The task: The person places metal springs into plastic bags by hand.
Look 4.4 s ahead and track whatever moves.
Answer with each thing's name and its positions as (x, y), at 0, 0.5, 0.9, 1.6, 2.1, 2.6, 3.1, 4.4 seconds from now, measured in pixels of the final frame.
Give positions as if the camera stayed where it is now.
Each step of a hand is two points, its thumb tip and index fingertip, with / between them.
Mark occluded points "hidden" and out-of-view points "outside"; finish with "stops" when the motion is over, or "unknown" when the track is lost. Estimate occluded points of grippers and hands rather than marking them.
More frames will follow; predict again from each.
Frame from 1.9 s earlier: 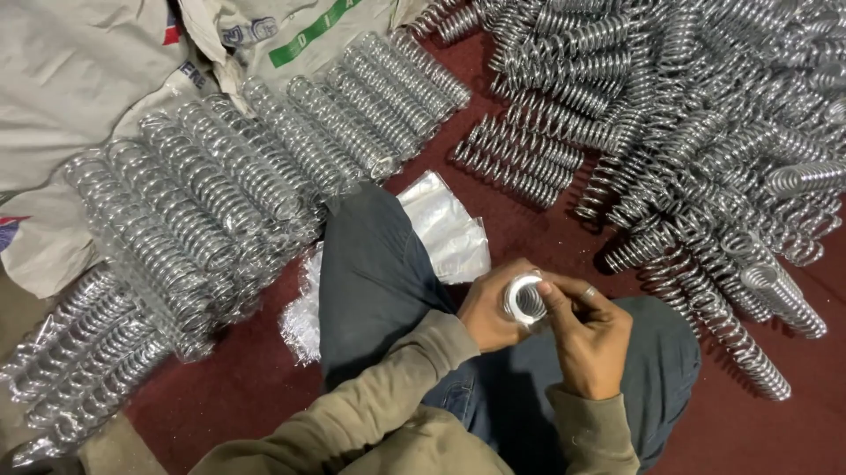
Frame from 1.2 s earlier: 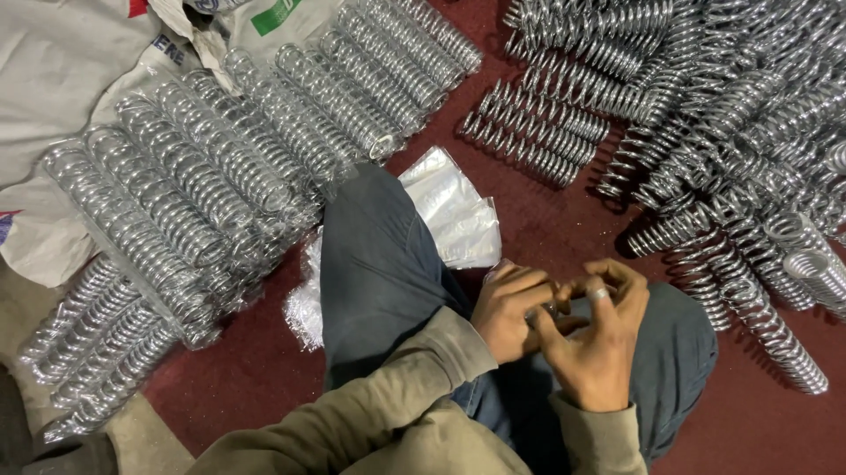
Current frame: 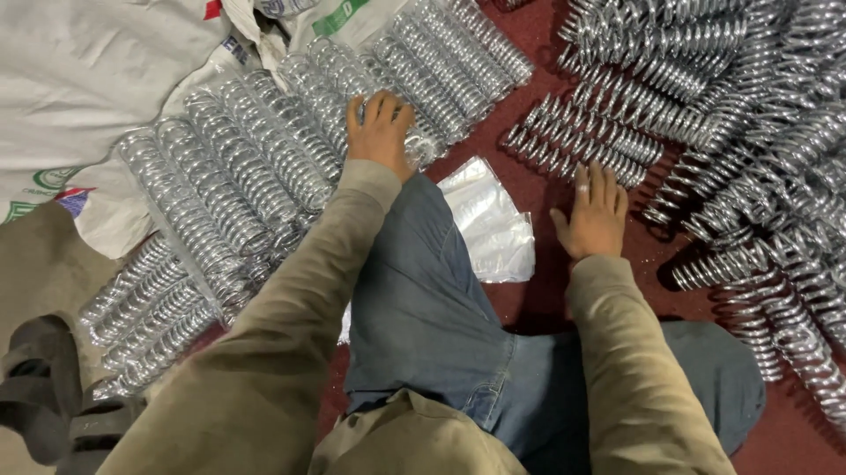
metal spring in clear bag: (370, 103) (398, 138) stops
metal coil spring: (555, 161) (552, 183) (590, 248) (581, 266) (581, 266) (581, 266) (581, 266) (560, 266)
clear plastic bag: hidden hidden hidden hidden (539, 257) (491, 378) (502, 350) (567, 254)
left hand: (411, 153)/(408, 129) (471, 191)/(465, 173) (460, 164)/(460, 163) (463, 181)/(461, 181) (548, 237)/(560, 212) (558, 343)/(563, 324) (543, 275)/(550, 289) (522, 271)/(531, 247)
right hand: (553, 211)/(581, 169) (545, 218)/(571, 201) (554, 265)/(565, 251) (631, 324)/(690, 313) (600, 338)/(657, 300) (584, 328)/(588, 323) (580, 315)/(573, 318) (564, 267)/(576, 265)

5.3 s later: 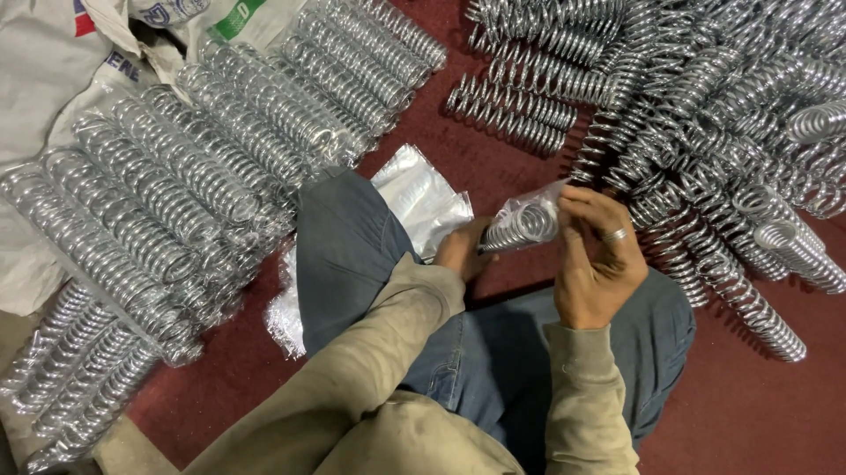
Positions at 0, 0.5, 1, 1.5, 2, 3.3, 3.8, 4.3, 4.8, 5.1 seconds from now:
metal coil spring: (520, 227) (511, 223) (497, 294) (530, 318) (302, 64) (311, 107) stops
metal coil spring: (595, 148) (595, 148) (595, 148) (595, 148) (595, 148) (514, 232) (511, 239) stops
clear plastic bag: (524, 222) (516, 218) (496, 296) (531, 318) (297, 62) (311, 107) stops
clear plastic bag: hidden hidden hidden hidden hidden hidden (503, 316) (509, 390) (497, 311) (502, 255)
left hand: (494, 258)/(493, 225) (506, 253)/(491, 226) (535, 307)/(532, 245) (543, 336)/(553, 283) (376, 141)/(363, 82) (408, 154)/(395, 147) (486, 282)/(501, 266) (523, 314)/(521, 308) (502, 235)/(502, 235) (513, 211)/(507, 223)
right hand: (559, 209)/(565, 204) (500, 273)/(506, 247) (514, 274)/(509, 275) (535, 315)/(536, 259) (550, 304)/(559, 275) (515, 205)/(531, 213) (538, 255)/(547, 250) (551, 298)/(556, 312) (537, 249)/(543, 251) (536, 223)/(534, 227)

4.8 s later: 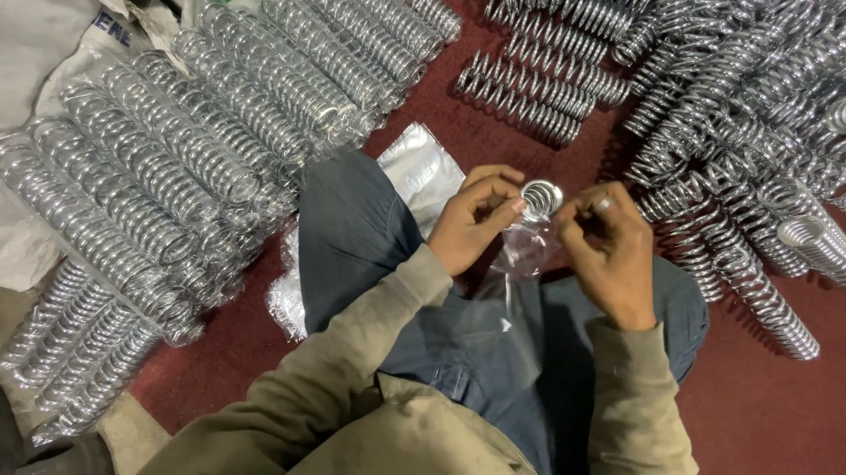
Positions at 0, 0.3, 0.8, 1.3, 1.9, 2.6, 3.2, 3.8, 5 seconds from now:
metal coil spring: (531, 203) (531, 203) (529, 200) (519, 162) (533, 270) (354, 32) (371, 28) stops
metal coil spring: (517, 106) (517, 106) (517, 106) (517, 106) (517, 106) (517, 106) (480, 124) (549, 167) (543, 184)
clear plastic bag: (516, 277) (517, 223) (547, 185) (522, 152) (533, 269) (354, 32) (371, 28) stops
left hand: (519, 201)/(518, 202) (528, 179)/(521, 193) (483, 188)/(495, 196) (521, 217)/(492, 190) (565, 270)/(568, 262) (403, 89)/(398, 30) (422, 156)/(407, 133) (404, 127)/(409, 120) (509, 199)/(517, 202)
right hand: (557, 216)/(563, 219) (553, 193)/(550, 197) (530, 207)/(529, 201) (487, 249)/(530, 193) (554, 260)/(575, 238) (531, 248)/(545, 227) (499, 167)/(527, 123) (513, 191)/(535, 168) (557, 214)/(553, 223)

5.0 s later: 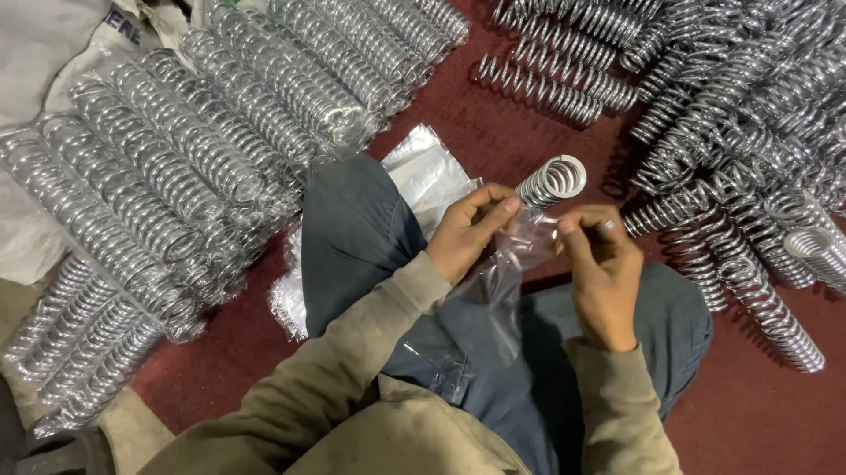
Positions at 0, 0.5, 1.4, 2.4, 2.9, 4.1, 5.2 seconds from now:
metal coil spring: (547, 185) (547, 185) (534, 181) (472, 88) (333, 64) stops
metal coil spring: hidden hidden hidden (711, 151) (687, 147) (551, 196) (551, 196)
clear plastic bag: (502, 280) (544, 218) (538, 177) (473, 88) (333, 64) stops
clear plastic bag: hidden hidden hidden hidden hidden (508, 219) (587, 240)
left hand: (517, 203)/(525, 206) (519, 186)/(519, 189) (537, 230)/(508, 190) (497, 119)/(515, 107) (369, 111)/(366, 64) (512, 180)/(512, 153) (570, 149)/(568, 165)
right hand: (565, 220)/(560, 228) (554, 201)/(556, 200) (533, 251)/(537, 197) (574, 228)/(603, 193) (631, 198)/(650, 151) (554, 168)/(553, 163) (606, 161)/(594, 167)

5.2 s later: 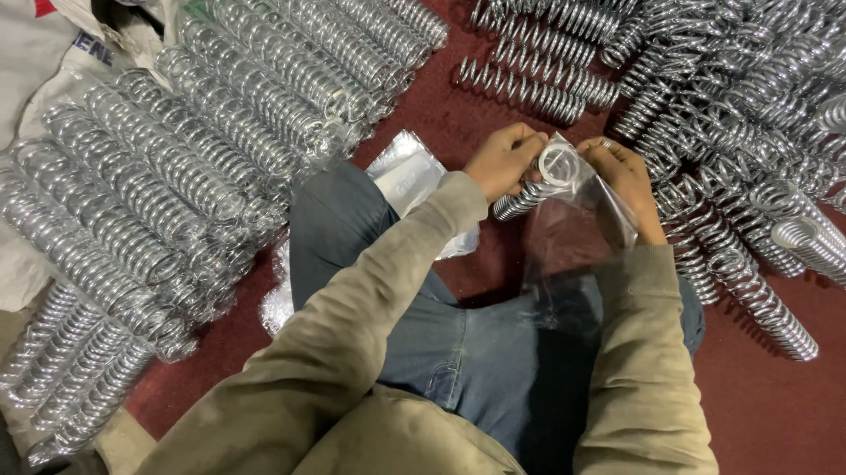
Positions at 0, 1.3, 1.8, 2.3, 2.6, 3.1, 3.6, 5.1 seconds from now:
metal coil spring: (535, 185) (521, 186) (526, 246) (457, 118) (331, 55) (338, 45) stops
metal coil spring: hidden hidden hidden hidden (663, 146) (675, 139) (575, 163) (536, 181)
clear plastic bag: (571, 231) (516, 183) (521, 247) (453, 119) (329, 55) (338, 45) stops
left hand: (546, 139)/(545, 156) (537, 264)/(513, 185) (562, 249)/(564, 232) (499, 134)/(510, 123) (392, 101)/(370, 41) (395, 144)/(400, 129) (401, 141)/(411, 142) (525, 265)/(533, 272)
right hand: (583, 150)/(572, 157) (526, 230)/(532, 190) (560, 234)/(585, 219) (489, 276)/(507, 262) (537, 264)/(555, 232) (649, 175)/(653, 148) (602, 127)/(605, 122) (562, 233)/(557, 242)

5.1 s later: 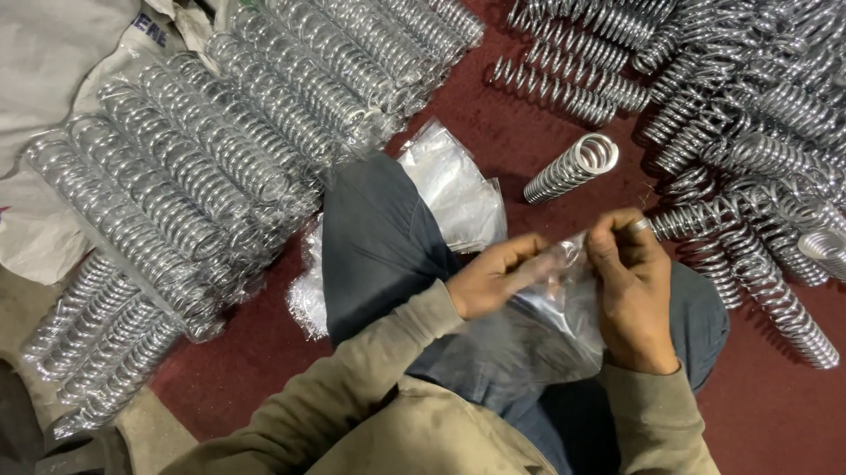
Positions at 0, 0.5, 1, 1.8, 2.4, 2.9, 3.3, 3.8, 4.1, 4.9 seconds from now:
metal coil spring: (571, 168) (571, 168) (570, 171) (567, 166) (583, 241) (348, 63) (249, 93) stops
metal coil spring: (698, 219) (698, 219) (698, 219) (698, 219) (698, 219) (698, 219) (694, 216) (659, 205) (576, 185) (572, 177)
clear plastic bag: (535, 321) (584, 228) (575, 163) (576, 159) (588, 241) (349, 63) (249, 93) stops
clear plastic bag: hidden hidden hidden hidden hidden hidden hidden (453, 183) (450, 175) (501, 234)
left hand: (556, 256)/(562, 264) (583, 138)/(575, 151) (532, 177)/(524, 184) (567, 214)/(540, 162) (611, 257)/(630, 240) (361, 114)/(408, 110) (317, 162)/(307, 113) (430, 170)/(424, 151) (421, 139)/(421, 143) (526, 261)/(530, 199)
right hand: (596, 225)/(590, 234) (616, 145)/(614, 154) (573, 169)/(578, 171) (557, 228)/(565, 174) (604, 250)/(632, 205) (631, 247)/(657, 225) (690, 193)/(727, 221) (640, 202)/(670, 193) (542, 199)/(571, 173) (593, 227)/(579, 183)

